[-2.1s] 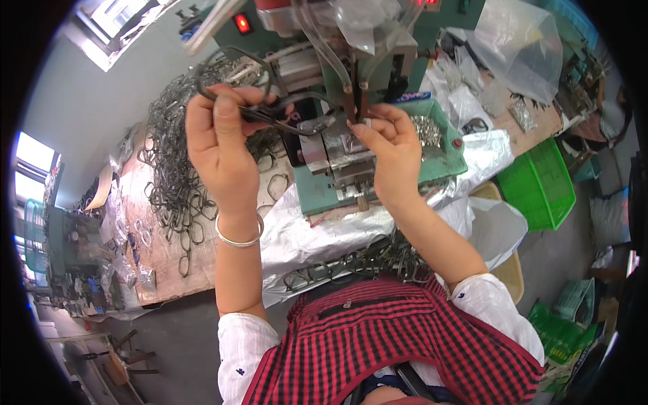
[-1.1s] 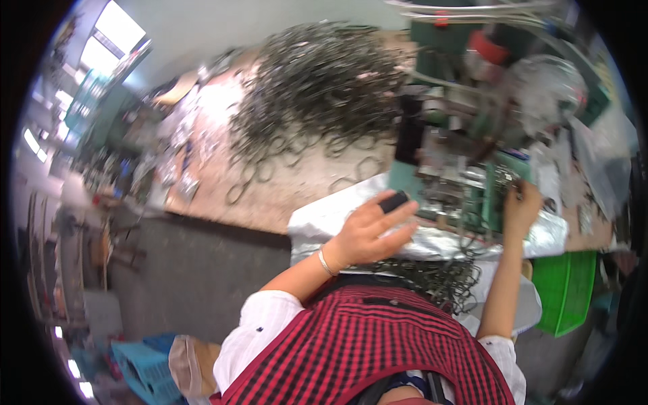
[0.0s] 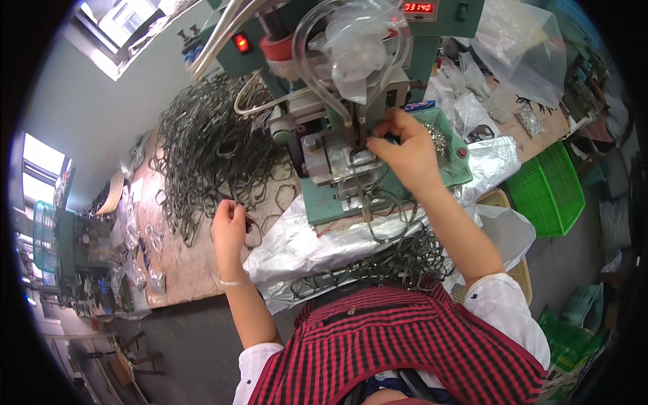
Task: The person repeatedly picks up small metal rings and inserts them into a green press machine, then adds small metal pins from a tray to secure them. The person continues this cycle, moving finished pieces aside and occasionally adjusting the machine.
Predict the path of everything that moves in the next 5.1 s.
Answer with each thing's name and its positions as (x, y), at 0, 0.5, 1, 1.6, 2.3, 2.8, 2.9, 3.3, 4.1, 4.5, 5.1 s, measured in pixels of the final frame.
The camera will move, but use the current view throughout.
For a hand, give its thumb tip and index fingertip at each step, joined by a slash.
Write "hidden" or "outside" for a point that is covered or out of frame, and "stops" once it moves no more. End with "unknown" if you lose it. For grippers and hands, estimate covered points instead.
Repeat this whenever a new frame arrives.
dark eyeglass frame: (239, 216) (268, 152) (377, 199) (370, 199) (370, 199) (370, 199) (370, 199) hidden hidden hidden hidden
dark eyeglass frame: hidden hidden hidden hidden (208, 170) (266, 119) (245, 112) (365, 186) (370, 195) stops
dark eyeglass frame: hidden hidden hidden (214, 229) (214, 229) (214, 229) (214, 229) (214, 229) (214, 229) (214, 229) (240, 170)
left hand: (239, 204)/(237, 209) (265, 153)/(256, 150) (362, 201)/(371, 200) (185, 228)/(177, 219) (215, 177)/(219, 184) (257, 144)/(248, 126) (266, 137)/(261, 124) (367, 182)/(380, 195) (229, 202)/(229, 197) (234, 183)/(230, 183) (240, 171)/(239, 170)
right hand: (370, 142)/(375, 117) (363, 153)/(368, 114) (438, 167)/(439, 159) (437, 145)/(435, 138) (397, 149)/(397, 129) (358, 144)/(367, 108) (361, 152)/(370, 114) (438, 134)/(438, 128) (435, 151)/(435, 145) (458, 171)/(458, 163) (368, 145)/(374, 120)

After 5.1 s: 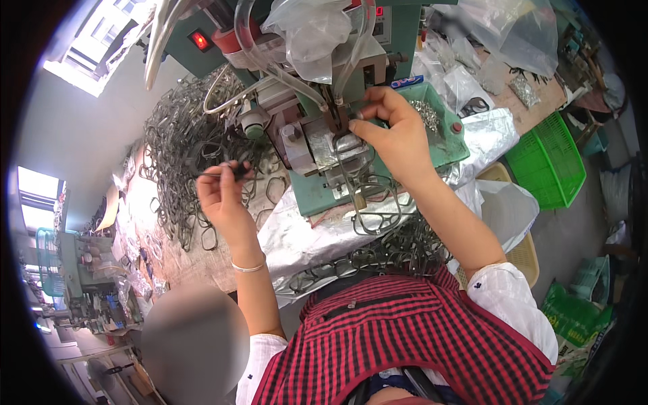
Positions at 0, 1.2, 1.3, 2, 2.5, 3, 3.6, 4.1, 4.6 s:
dark eyeglass frame: (223, 170) (359, 183) (359, 183) (359, 183) (359, 183) hidden hidden hidden hidden
dark eyeglass frame: (270, 202) (270, 202) (270, 202) (260, 200) (239, 180) (262, 166) (363, 175) (357, 184) (357, 184)
dark eyeglass frame: (210, 229) (210, 229) (210, 229) (210, 229) (210, 229) (210, 229) (210, 229) (210, 229) (200, 220)
left hand: (223, 172)/(222, 171) (292, 232)/(287, 222) (267, 232)/(258, 223) (270, 212)/(264, 202) (236, 192)/(232, 186) (265, 173)/(252, 170) (358, 195)/(367, 191) (308, 158)/(276, 146) (204, 212)/(208, 206)
right hand: (352, 129)/(357, 102) (420, 120)/(423, 117) (424, 119)/(427, 118) (444, 145)/(442, 136) (354, 125)/(361, 94) (358, 151)/(354, 110) (417, 110)/(423, 107) (403, 114)/(404, 106) (429, 139)/(427, 131)

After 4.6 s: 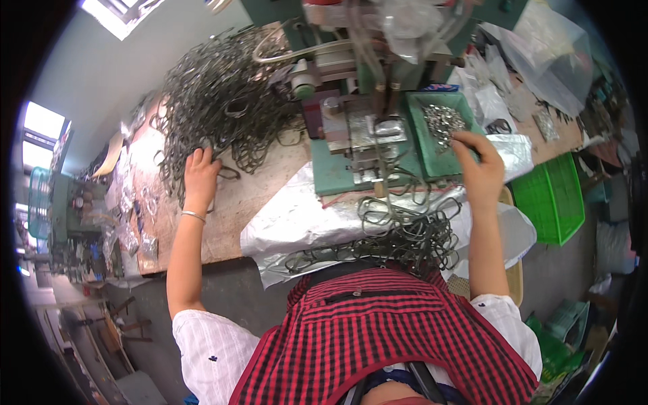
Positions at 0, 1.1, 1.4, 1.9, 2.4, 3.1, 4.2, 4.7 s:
dark eyeglass frame: (208, 177) (396, 161) (398, 164) (392, 166) (392, 166) (392, 166) hidden hidden
dark eyeglass frame: (229, 172) (229, 172) (229, 172) (229, 172) (240, 178) (233, 167) (363, 156) (396, 163)
left hand: (213, 170)/(218, 164) (394, 179)/(385, 176) (398, 179)/(392, 176) (206, 196)/(201, 187) (242, 179)/(242, 188) (244, 177)/(241, 177) (355, 169)/(347, 167) (393, 180)/(395, 179)
right hand: (458, 146)/(458, 139) (435, 128)/(441, 116) (434, 115)/(436, 113) (460, 125)/(461, 122) (465, 145)/(464, 139) (408, 109)/(409, 102) (443, 148)/(447, 127) (448, 122)/(450, 120)

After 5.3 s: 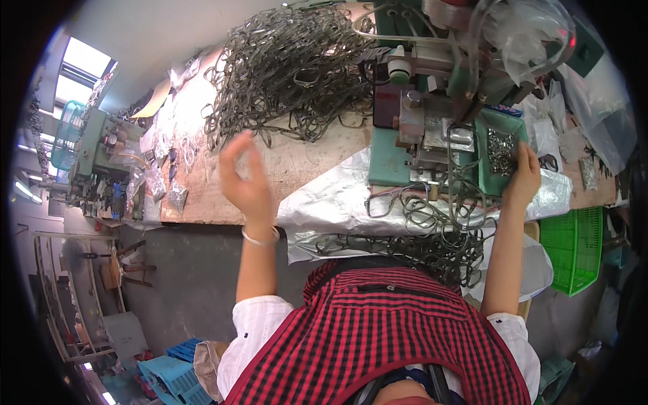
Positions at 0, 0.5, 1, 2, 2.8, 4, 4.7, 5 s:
dark eyeglass frame: hidden (273, 131) (288, 126) (462, 170) (457, 175) (457, 175) hidden hidden
dark eyeglass frame: hidden hidden hidden hidden (237, 139) (353, 69) (453, 168) (452, 174)
left hand: (255, 147)/(248, 137) (275, 140)/(278, 133) (277, 111)/(286, 110) (443, 184)/(459, 182) (235, 147)/(234, 143) (351, 72)/(343, 53) (440, 181)/(453, 183) (380, 152)/(360, 121)
right hand: (521, 146)/(519, 141) (507, 168)/(508, 161) (464, 122)/(470, 106) (503, 150)/(506, 148) (502, 133)/(503, 128) (457, 116)/(464, 89) (497, 142)/(501, 138) (507, 149)/(510, 146)

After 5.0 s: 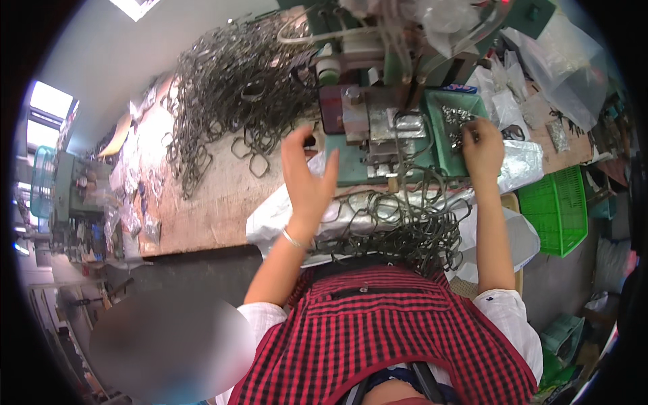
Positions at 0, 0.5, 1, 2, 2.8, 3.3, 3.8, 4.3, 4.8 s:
dark eyeglass frame: (250, 157) (240, 176) (234, 187) (282, 186) (277, 254) (314, 244) (386, 254) (444, 267) (461, 266)
bunch of dark eyeglass frames: (417, 238) (417, 238) (417, 238) (417, 238) (417, 238) (417, 238) (436, 237) (481, 236) (481, 236)
white woven sack: (519, 239) (519, 239) (519, 239) (519, 239) (519, 239) (513, 248) (514, 245) (520, 247) (507, 248)
left hand: (335, 154)/(310, 127) (279, 131)/(267, 123) (240, 174)/(227, 184) (289, 192)/(292, 187) (276, 258)/(270, 258) (317, 255)/(313, 254) (385, 265)/(384, 263) (443, 266)/(440, 262) (454, 257)/(452, 253)
right hand: (468, 129)/(471, 125) (467, 124)/(467, 116) (472, 137)/(472, 129) (473, 176)/(465, 151) (412, 245)/(413, 241) (481, 231)/(482, 231) (488, 197)/(482, 203) (451, 278)/(461, 258) (431, 274)/(434, 271)

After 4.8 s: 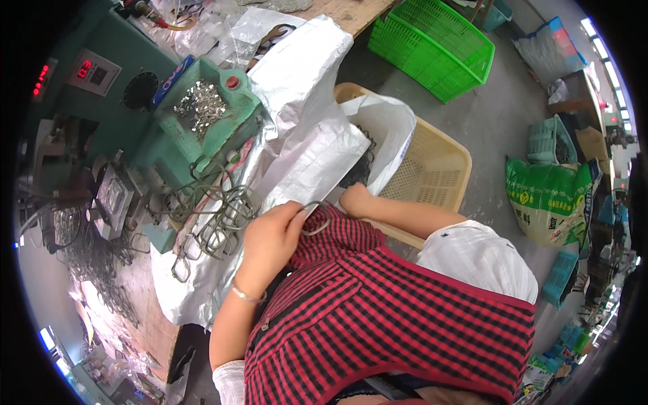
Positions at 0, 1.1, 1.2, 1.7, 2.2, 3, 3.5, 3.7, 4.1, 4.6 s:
dark eyeglass frame: (312, 219) (101, 253) (100, 255) (135, 294) stops
dark eyeglass frame: hidden hidden hidden hidden hidden (110, 286) (69, 263) (117, 217) (143, 226) (147, 230)
small bunch of eyeglass frames: (213, 225) (213, 225) (213, 225) (219, 231) (256, 213) hidden hidden hidden hidden hidden
white woven sack: (377, 142) (361, 138) stops
left hand: (301, 215)/(301, 210) (147, 233)/(140, 233) (146, 231)/(138, 232) (178, 267)/(151, 256) (134, 263)/(130, 254) (112, 277)/(106, 266) (71, 253)/(60, 244) (144, 232)/(129, 222) (156, 225)/(144, 211) (59, 194)/(61, 182)
right hand: (351, 212)/(352, 206) (207, 84)/(211, 78) (210, 86)/(213, 79) (202, 189)/(203, 182) (181, 123)/(178, 117) (120, 176)/(113, 139) (123, 190)/(110, 155) (178, 114)/(171, 97) (224, 109)/(225, 97) (263, 65)/(265, 61)

